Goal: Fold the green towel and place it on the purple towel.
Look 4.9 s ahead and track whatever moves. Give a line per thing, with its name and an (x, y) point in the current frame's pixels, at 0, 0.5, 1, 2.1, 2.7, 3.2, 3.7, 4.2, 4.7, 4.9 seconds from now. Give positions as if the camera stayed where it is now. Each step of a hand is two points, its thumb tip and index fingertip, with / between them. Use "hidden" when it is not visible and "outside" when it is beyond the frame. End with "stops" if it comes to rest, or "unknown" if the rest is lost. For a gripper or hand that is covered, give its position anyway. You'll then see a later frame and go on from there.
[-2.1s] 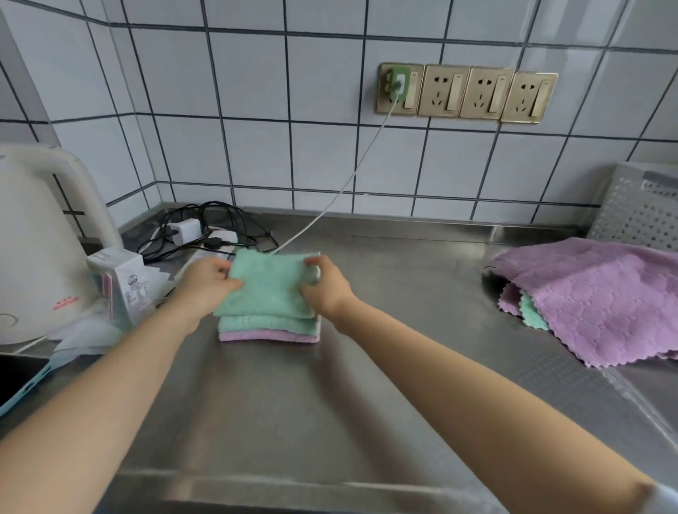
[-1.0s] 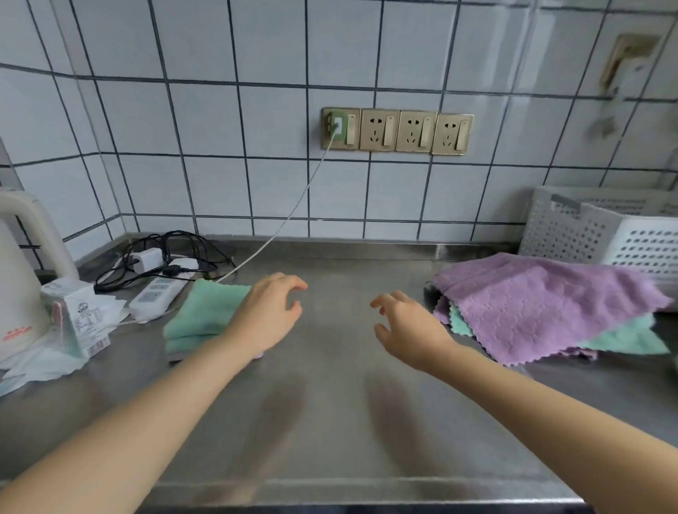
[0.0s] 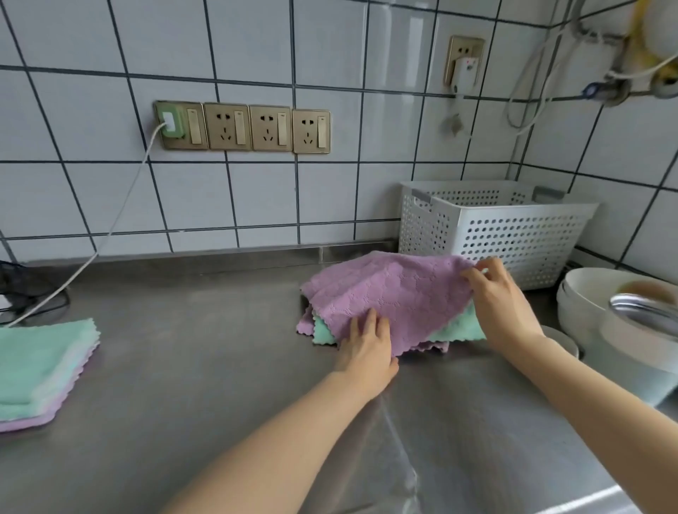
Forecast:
purple towel with grey back: (390, 295) (382, 248) (260, 300) (200, 427) (190, 414) (160, 481) (193, 440) (188, 435) (191, 441) (161, 444)
left hand: (388, 356)/(380, 313) (295, 264)/(312, 257) (34, 137)/(34, 155) (149, 482)/(176, 406) (90, 509)/(156, 467) outside (65, 434)/(6, 467) (60, 428)/(8, 464) (55, 458)/(60, 421) (174, 513)/(191, 437)
right hand: (487, 304)/(470, 277) (466, 215)/(460, 211) (394, 146)/(384, 136) (245, 432)/(238, 414) (259, 483)/(242, 468) (306, 468)/(335, 500) (294, 389)/(309, 402) (300, 379)/(311, 398) (310, 384)/(309, 375) (202, 476)/(208, 451)

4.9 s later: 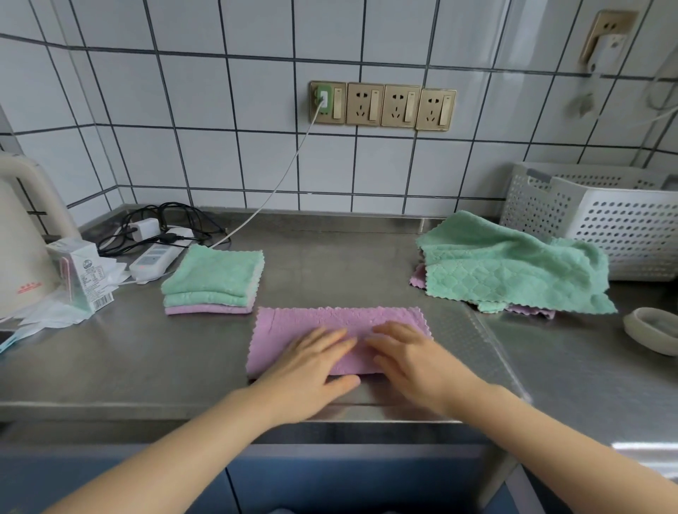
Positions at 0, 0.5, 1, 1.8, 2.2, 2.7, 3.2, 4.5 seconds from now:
purple towel with grey back: (339, 334) (340, 341) (336, 346) (343, 362) (335, 345) (335, 344) (331, 348) (230, 273)
left hand: (356, 375)/(357, 334) (318, 389)/(319, 349) (369, 394)/(386, 385) (296, 380)/(306, 384) (301, 343)/(285, 355) (298, 348)/(291, 335) (301, 347)/(296, 319) (181, 264)/(177, 259)
right hand: (375, 355)/(368, 346) (438, 377)/(416, 362) (374, 401)/(368, 396) (377, 371)/(379, 380) (371, 324)/(383, 340) (372, 321)/(373, 316) (369, 349)/(371, 320) (250, 265)/(261, 250)

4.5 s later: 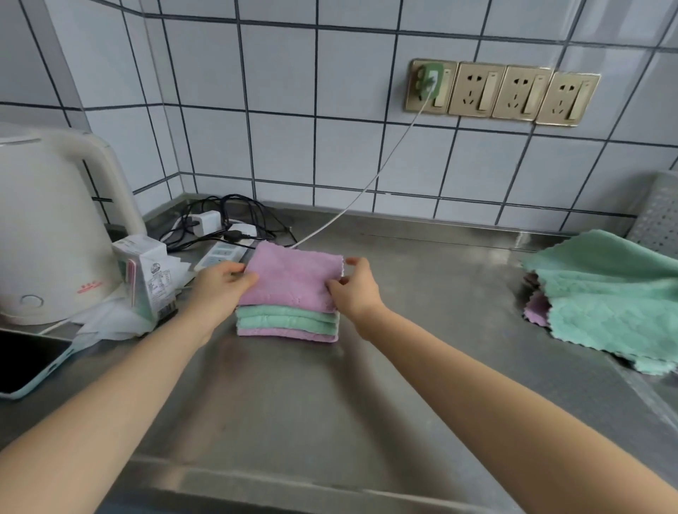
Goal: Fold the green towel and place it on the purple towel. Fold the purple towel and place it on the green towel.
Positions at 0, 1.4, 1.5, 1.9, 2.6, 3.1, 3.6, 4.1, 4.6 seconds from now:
green towel with pink back: (606, 297) (606, 297) (606, 297) (613, 299) (592, 289) (562, 252) (471, 381) (432, 383) (457, 386)
left hand: (256, 273)/(249, 266) (536, 347)/(538, 335) (573, 354)/(570, 340) (631, 355)/(631, 317) (555, 301)/(563, 297) (554, 165)/(557, 161) (432, 246)/(420, 247) (398, 283)/(386, 255) outside/(500, 422)
right hand: (335, 281)/(346, 262) (672, 369)/(652, 348) outside outside outside outside outside (577, 323)/(565, 321) (558, 502)/(525, 451)

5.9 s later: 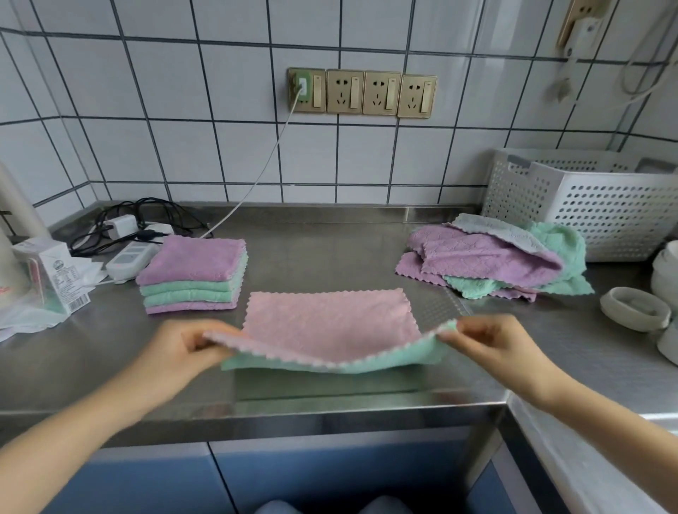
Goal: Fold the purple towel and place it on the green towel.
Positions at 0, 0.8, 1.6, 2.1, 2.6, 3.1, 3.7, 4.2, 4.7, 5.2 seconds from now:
green towel with pink back: (333, 334) (329, 318) (329, 316) (326, 319) (338, 328) (343, 347) (328, 322) (332, 329) stops
left hand: (233, 352)/(251, 345) (256, 300)/(239, 309) (295, 331)/(304, 310) (308, 369)/(311, 328) (379, 386)/(387, 357) (341, 379)/(351, 364) (303, 319)/(288, 334) (302, 313)/(284, 327) (325, 335)/(318, 307) (316, 329)/(304, 288)
right hand: (439, 332)/(449, 353) (400, 286)/(401, 290) (387, 334)/(377, 320) (411, 349)/(401, 342) (379, 383)/(371, 382) (405, 384)/(367, 361) (356, 310)/(383, 324) (372, 315)/(380, 329) (343, 322)/(348, 307) (360, 330)/(361, 307)

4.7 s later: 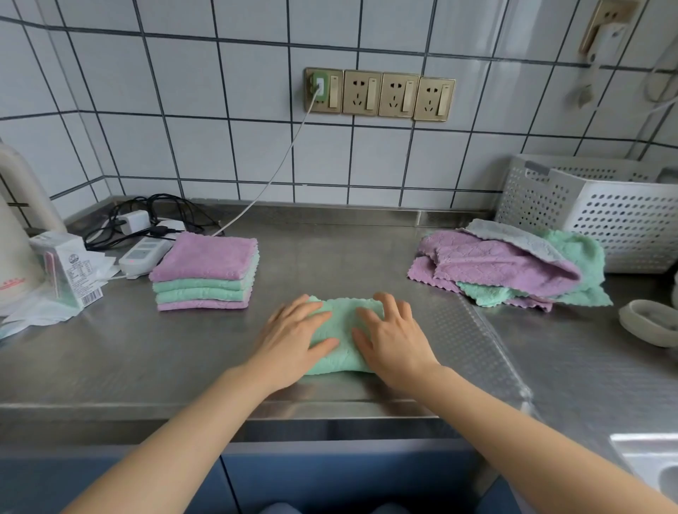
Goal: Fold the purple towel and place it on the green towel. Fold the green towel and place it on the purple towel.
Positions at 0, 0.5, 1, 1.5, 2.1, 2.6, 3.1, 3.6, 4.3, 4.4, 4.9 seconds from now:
green towel with pink back: (343, 334) (342, 335) (290, 280) (208, 253) stops
purple towel with grey back: (503, 260) (503, 260) (503, 260) (503, 260) (503, 260) (503, 260) (503, 260) (494, 248) (427, 233) (406, 235) (373, 304)
left hand: (338, 339)/(330, 310) (329, 332)/(317, 290) (259, 277)/(255, 245) (180, 254)/(173, 235) (158, 253)/(167, 237) (320, 264)/(330, 249) (470, 288)/(471, 280) (502, 288)/(498, 267) (378, 193)/(400, 186) (345, 172)/(367, 161) (284, 188)/(286, 191)
right hand: (356, 327)/(361, 310) (373, 335)/(374, 311) (320, 292)/(328, 257) (235, 253)/(244, 232) (235, 258)/(241, 238) (395, 278)/(394, 254) (562, 284)/(558, 273) (530, 279)/(533, 281) (528, 228)/(513, 216) (543, 200)/(520, 178) (475, 192)/(477, 215)

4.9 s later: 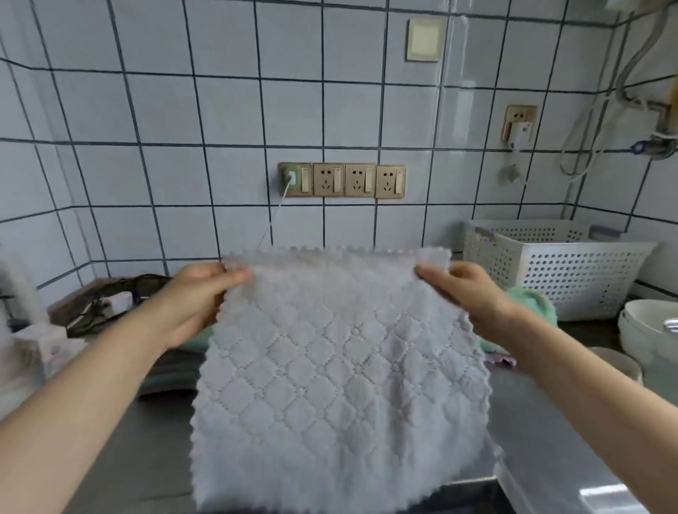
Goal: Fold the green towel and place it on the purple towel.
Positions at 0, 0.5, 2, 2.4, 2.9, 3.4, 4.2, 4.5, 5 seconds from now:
purple towel with grey back: (341, 376) (326, 402) (317, 392) (316, 423) (320, 407) (325, 392) (320, 387) (321, 390) (317, 398)
left hand: (255, 278)/(258, 280) (259, 327)/(258, 335) (225, 437)/(261, 405) (193, 489)/(251, 461) (237, 441)/(238, 444) (249, 378)/(237, 385) (303, 403)/(306, 376) (311, 446)/(319, 403) (338, 456)/(337, 406)
right hand: (418, 269)/(422, 289) (400, 322)/(396, 328) (404, 428)/(356, 401) (440, 461)/(398, 453) (419, 399)/(428, 411) (391, 356)/(400, 373) (367, 395)/(356, 383) (382, 427)/(365, 416) (385, 440)/(373, 438)

